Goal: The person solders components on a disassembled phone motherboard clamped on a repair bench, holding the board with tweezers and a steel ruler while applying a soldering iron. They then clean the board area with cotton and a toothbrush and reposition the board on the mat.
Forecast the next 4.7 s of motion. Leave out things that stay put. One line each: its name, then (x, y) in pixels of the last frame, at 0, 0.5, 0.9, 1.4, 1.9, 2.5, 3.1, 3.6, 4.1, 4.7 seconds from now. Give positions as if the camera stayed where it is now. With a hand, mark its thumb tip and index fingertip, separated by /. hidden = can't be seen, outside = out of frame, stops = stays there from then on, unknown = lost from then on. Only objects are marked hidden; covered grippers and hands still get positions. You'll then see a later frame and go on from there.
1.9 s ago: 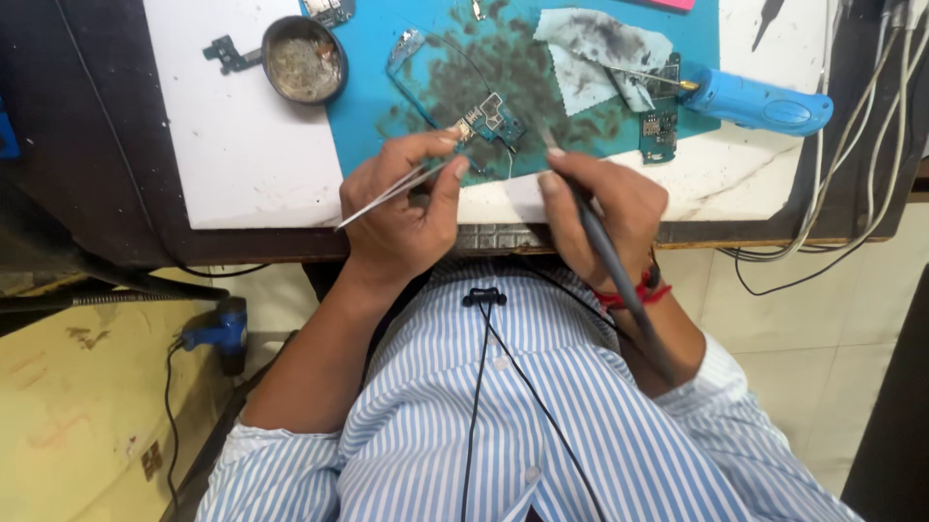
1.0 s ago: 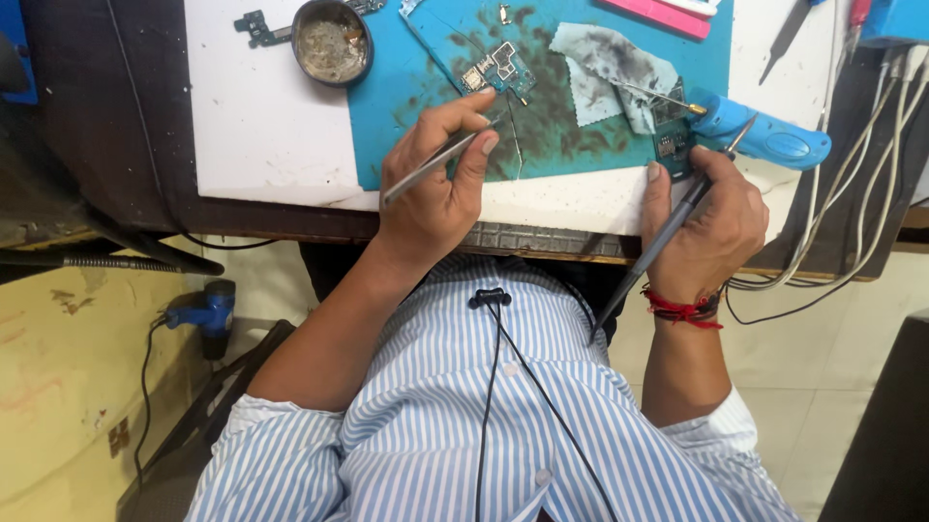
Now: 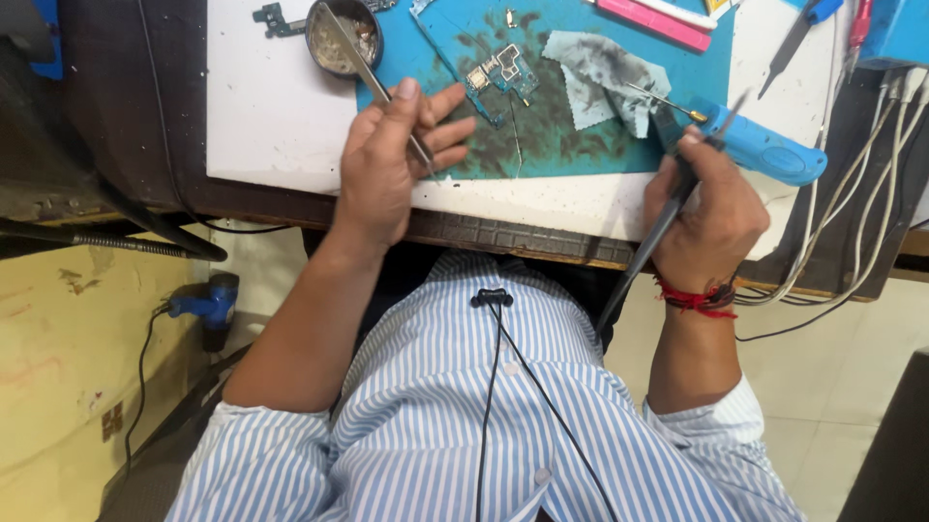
metal tweezers: (374, 84) (426, 58) (252, 76) hidden hidden (395, 17) (260, 88) (353, 153) (347, 138) (336, 115)
grey soldering iron: (672, 206) (801, 169) (545, 194) (559, 196) (506, 186) (511, 159) (514, 169) (556, 185) (556, 178) (525, 178)
small rectangular green circuit board: (669, 130) (766, 64) (491, 142) (511, 142) (486, 134) (469, 103) (461, 122) stops
dark phone motherboard with long narrow arm: (370, 4) (370, 4) (370, 4) (370, 4) (370, 4) (395, 9) (457, 46) (462, 48) (462, 48) (472, 59)
blue-handled tool with thin metal shaft: (762, 148) (760, 121) (752, 149) stops
left hand: (395, 82)/(427, 123) (440, 48)/(486, 75) (327, 47)/(319, 92) (389, 69)/(314, 40) outside (343, 38)/(347, 53) (285, 88)/(330, 100) (377, 170)/(414, 176) (392, 115)/(378, 75) (381, 90)/(383, 79)
right hand: (674, 159)/(693, 142) (842, 69)/(866, 63) (531, 171)/(525, 160) (537, 167)/(542, 136) (491, 159)/(484, 124) (504, 134)/(493, 98) (501, 143)/(496, 112) (514, 137)/(518, 112) (502, 134)/(517, 104) (476, 124)/(484, 91)

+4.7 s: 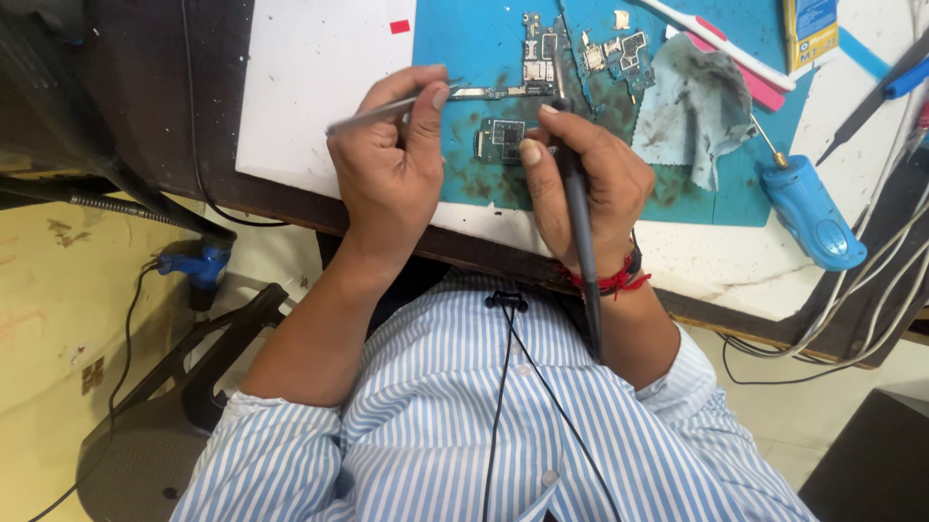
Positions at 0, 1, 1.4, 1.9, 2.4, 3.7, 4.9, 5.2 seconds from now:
metal tweezers: (389, 109) (423, 142) (423, 143) (425, 142) (426, 142) (425, 143) (451, 118) (460, 125)
grey soldering iron: (576, 203) (575, 215) (571, 217) (570, 216) (571, 215) (572, 212) (601, 209) (598, 208)
left hand: (440, 91)/(442, 75) (469, 124)/(466, 109) (470, 126)/(468, 110) (472, 127)/(466, 109) (473, 129)/(468, 110) (472, 127)/(466, 109) (502, 102)/(501, 88) (505, 111)/(504, 97)
right hand: (534, 140)/(549, 108) (530, 171)/(552, 162) (529, 170)/(547, 163) (528, 172)/(546, 163) (531, 172)/(549, 163) (533, 170)/(551, 160) (559, 160)/(579, 156) (557, 161)/(577, 157)

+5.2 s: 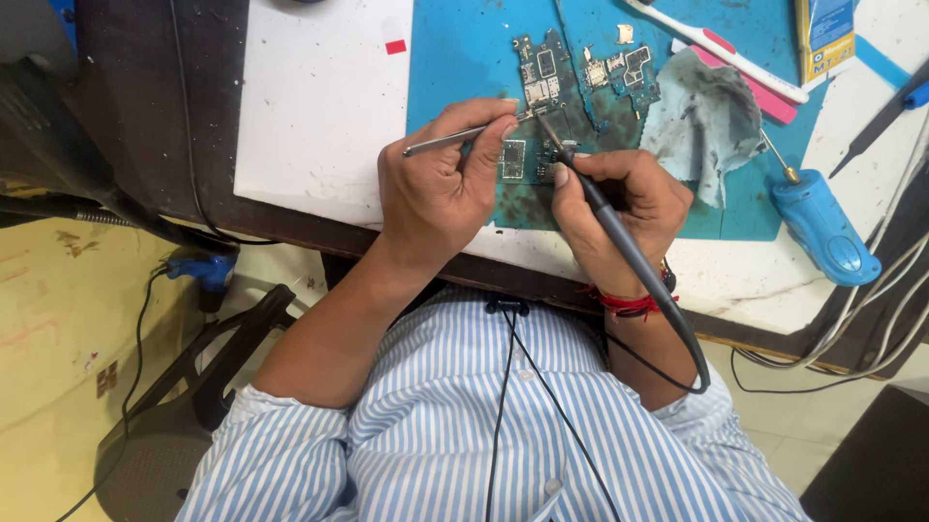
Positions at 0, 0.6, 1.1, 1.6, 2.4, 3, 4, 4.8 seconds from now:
grey soldering iron: (607, 216) (609, 216) (609, 215) (617, 211) (609, 224) (679, 205) (616, 217) (607, 216)
right hand: (564, 168)/(585, 164) (566, 166)/(584, 161) (569, 165)/(587, 161) (580, 155)/(597, 155) (580, 183)/(580, 159) (607, 150)/(623, 144) (568, 163)/(588, 161) (561, 163)/(578, 161)

